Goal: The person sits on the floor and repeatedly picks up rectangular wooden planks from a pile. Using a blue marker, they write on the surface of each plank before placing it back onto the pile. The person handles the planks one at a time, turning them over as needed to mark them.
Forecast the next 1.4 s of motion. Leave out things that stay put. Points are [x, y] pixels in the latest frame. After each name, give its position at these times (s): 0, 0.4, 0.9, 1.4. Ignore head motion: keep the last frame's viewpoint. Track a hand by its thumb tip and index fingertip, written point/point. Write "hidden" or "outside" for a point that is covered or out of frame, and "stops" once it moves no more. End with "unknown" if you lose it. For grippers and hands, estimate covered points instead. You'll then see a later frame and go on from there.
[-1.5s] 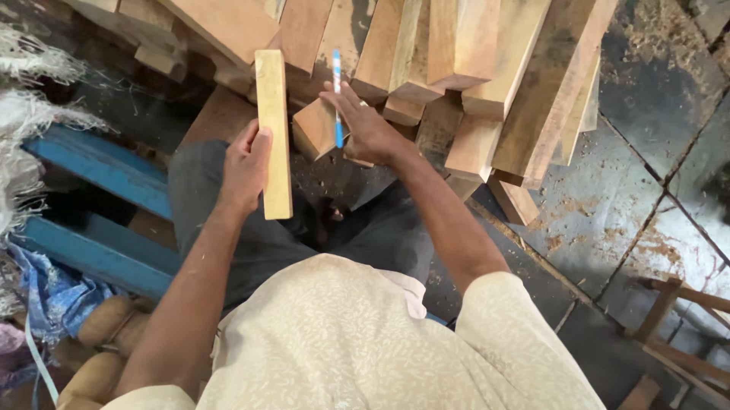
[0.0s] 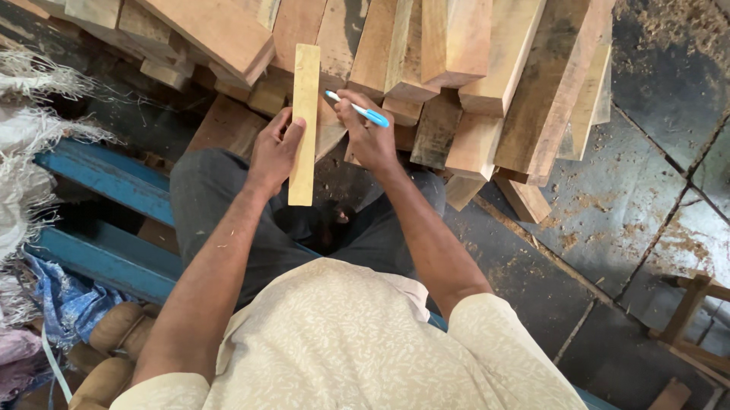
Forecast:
flat yellow wooden strip: [303, 125] [305, 123] [309, 124] [268, 136]
blue and white marker: [358, 109] [352, 107] [351, 115] [351, 162]
left hand: [302, 119]/[309, 113] [303, 118]/[307, 110] [306, 121]/[304, 111] [261, 134]/[272, 125]
right hand: [342, 103]/[339, 93] [335, 104]/[333, 95] [331, 117]/[332, 112] [320, 177]/[352, 143]

